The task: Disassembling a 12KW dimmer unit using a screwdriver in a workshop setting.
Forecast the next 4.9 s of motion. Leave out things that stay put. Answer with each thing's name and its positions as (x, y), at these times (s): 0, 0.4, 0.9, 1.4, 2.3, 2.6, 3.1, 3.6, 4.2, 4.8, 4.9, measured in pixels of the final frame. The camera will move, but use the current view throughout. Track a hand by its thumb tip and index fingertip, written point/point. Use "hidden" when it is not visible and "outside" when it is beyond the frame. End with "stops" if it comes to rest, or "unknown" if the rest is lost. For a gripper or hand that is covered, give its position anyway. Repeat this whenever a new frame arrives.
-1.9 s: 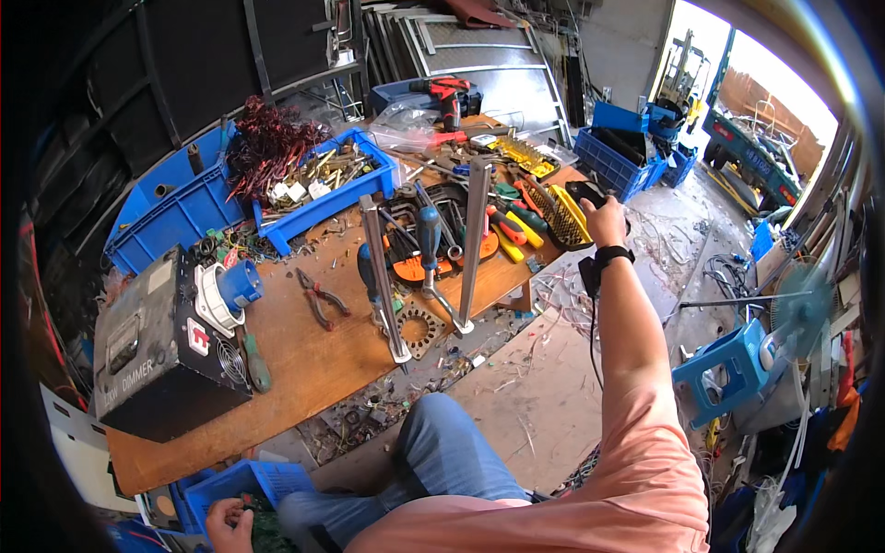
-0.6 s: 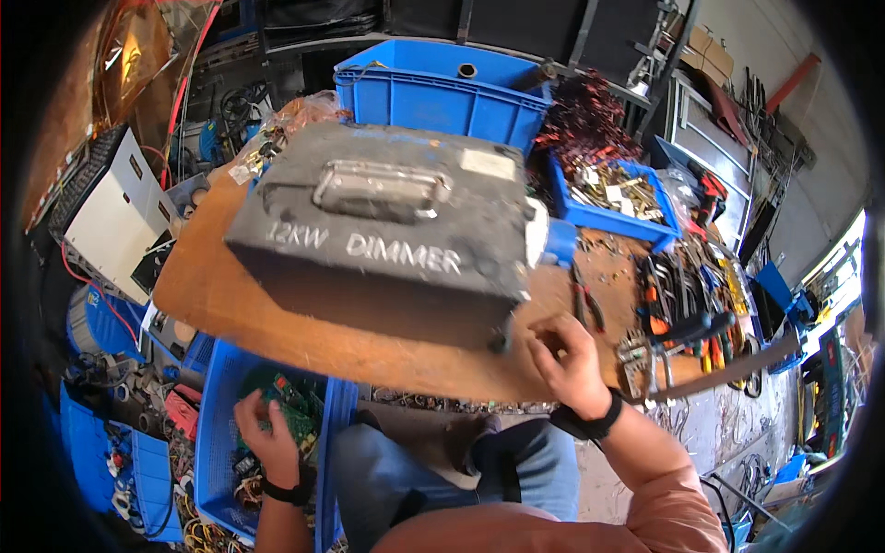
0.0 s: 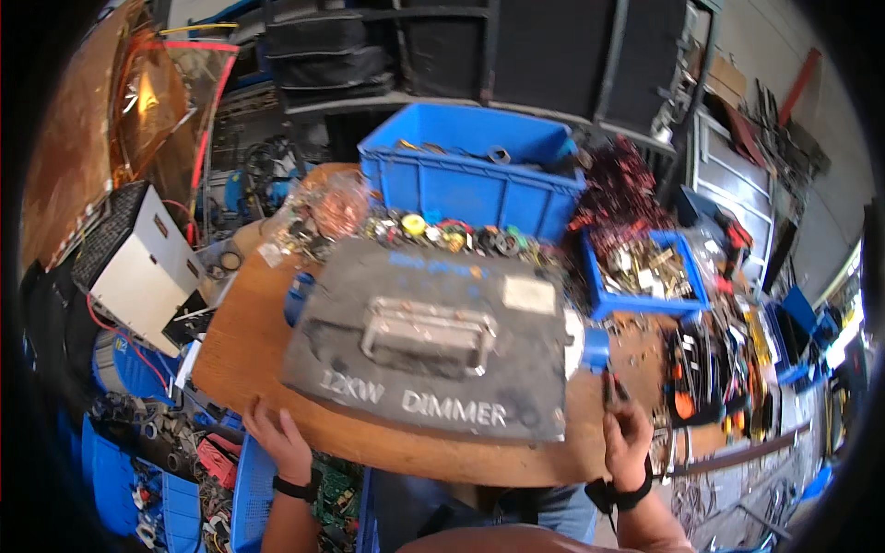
green-handled screwdriver: (536, 414) (536, 414) (536, 414) (534, 402) (676, 439) (708, 376) (650, 371) (645, 376) (640, 448) (636, 483) (635, 480)
left hand: (284, 413)/(265, 400) (273, 425)/(259, 410) (288, 399)/(270, 386) (288, 371)/(269, 359) (297, 376)/(279, 366) unknown
right hand: (607, 420)/(610, 416) (691, 385)/(688, 374) (629, 332)/(634, 320) (524, 431)/(537, 404) (722, 405)/(721, 392) (779, 292)/(763, 285) (694, 283)/(692, 258) (690, 292)/(689, 275) (674, 381)/(683, 335) (672, 427)/(659, 370) (672, 424)/(659, 366)

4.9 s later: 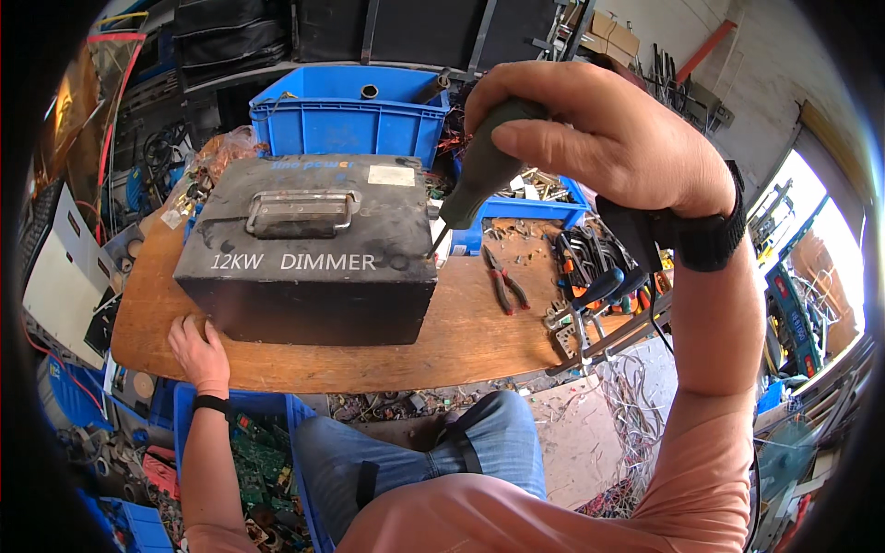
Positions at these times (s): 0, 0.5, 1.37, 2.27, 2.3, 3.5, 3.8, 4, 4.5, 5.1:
green-handled screwdriver: (478, 177) (449, 156) (475, 155) (467, 159) (463, 158) (481, 155) (470, 159) (476, 160) (468, 161) (477, 165)
right hand: (506, 145)/(487, 126) (402, 93)/(411, 85) (422, 122)/(440, 94) (426, 109)/(464, 113) (424, 103)/(456, 104) (450, 109)/(461, 89) (456, 123)/(450, 91) (454, 110)/(452, 86) (438, 118)/(457, 95) (479, 144)/(471, 76)

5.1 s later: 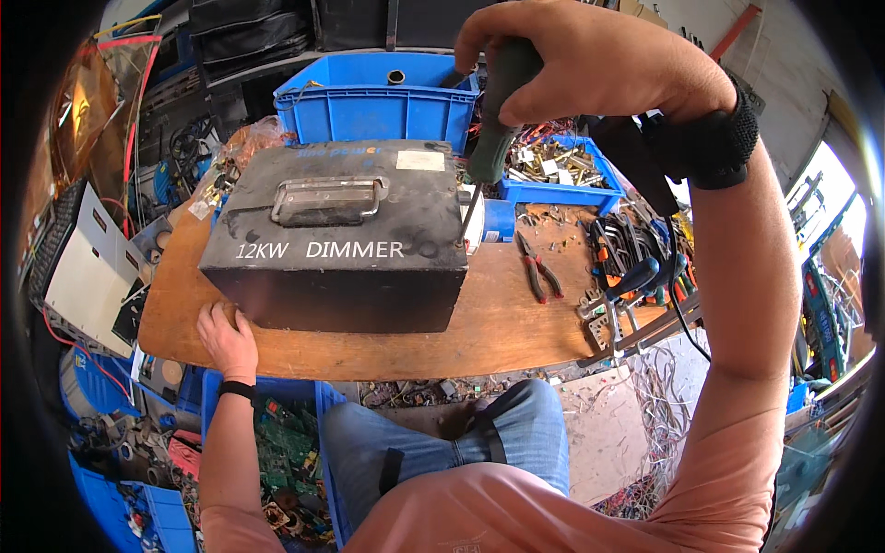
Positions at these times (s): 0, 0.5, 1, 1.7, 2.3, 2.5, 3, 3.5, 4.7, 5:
green-handled screwdriver: (492, 147) (500, 147) (493, 146) (485, 138) (488, 82) (478, 90) (478, 92) (463, 88) stops
right hand: (502, 127)/(491, 56) (510, 99)/(506, 61) (509, 113)/(511, 68) (470, 87)/(498, 66) (510, 41)/(512, 29) (493, 61)/(495, 44) (492, 62)/(495, 46) (448, 49)/(480, 40) (439, 43)/(474, 47) (446, 56)/(466, 52)

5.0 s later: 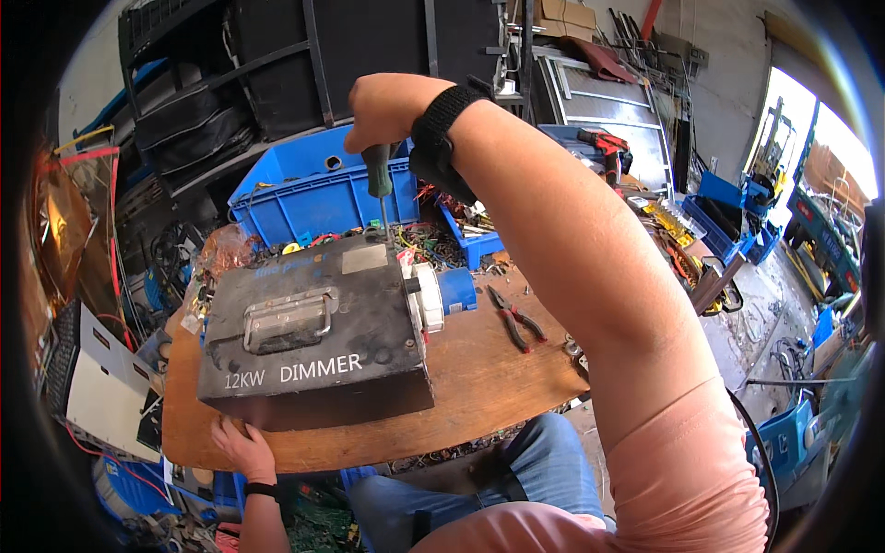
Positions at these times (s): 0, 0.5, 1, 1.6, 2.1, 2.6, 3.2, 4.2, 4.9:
right hand: (355, 146)/(377, 131) (347, 144)/(371, 134) (365, 138)/(366, 123) (371, 129)/(385, 116) (373, 137)/(385, 113) (377, 130)/(383, 111) (364, 143)/(364, 112) (357, 151)/(355, 122) (337, 144)/(361, 121)

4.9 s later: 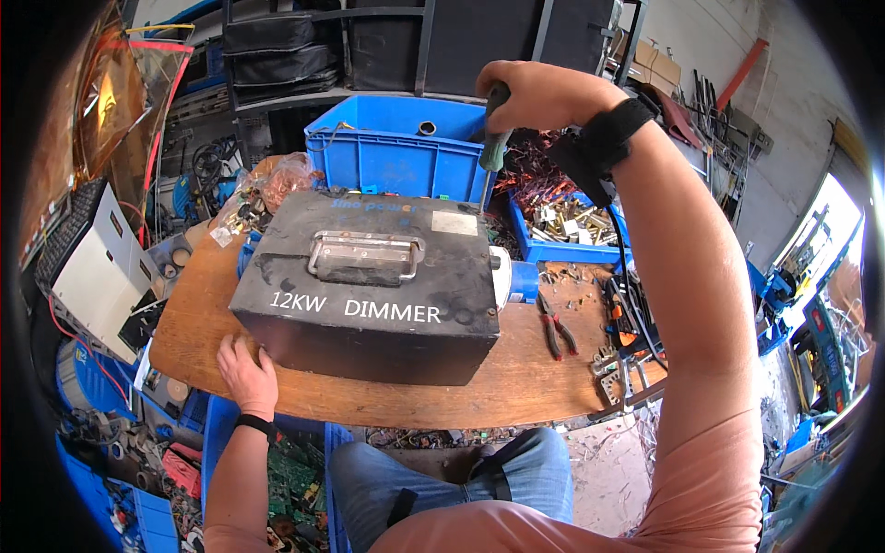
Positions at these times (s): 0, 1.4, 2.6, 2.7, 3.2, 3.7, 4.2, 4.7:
right hand: (476, 110)/(496, 99) (488, 109)/(507, 96) (500, 130)/(505, 98) (497, 112)/(510, 85) (502, 109)/(504, 85) (502, 112)/(509, 87) (496, 106)/(503, 87) (499, 120)/(502, 97)

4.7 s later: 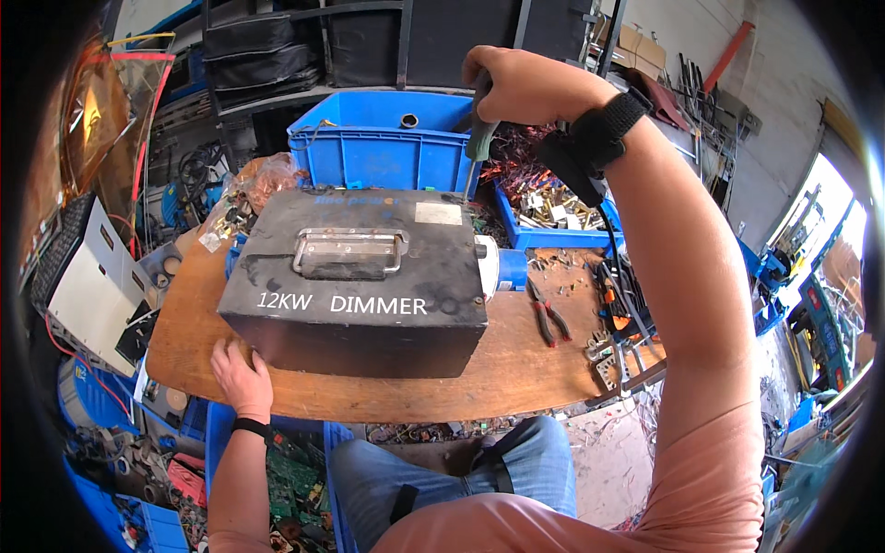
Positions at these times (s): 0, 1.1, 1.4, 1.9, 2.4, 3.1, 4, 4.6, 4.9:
green-handled screwdriver: (480, 141) (577, 203) (543, 313) (539, 335) stops
small metal screw: hidden hidden hidden hidden (465, 202) (457, 193) (472, 115) hidden hidden
right hand: (477, 107)/(480, 84) (596, 191)/(591, 180) (551, 330)/(551, 312) (540, 354)/(546, 328) (490, 200)/(493, 194) (473, 192)/(471, 192) (484, 116)/(481, 99) (523, 249)/(520, 243) (530, 316)/(542, 303)

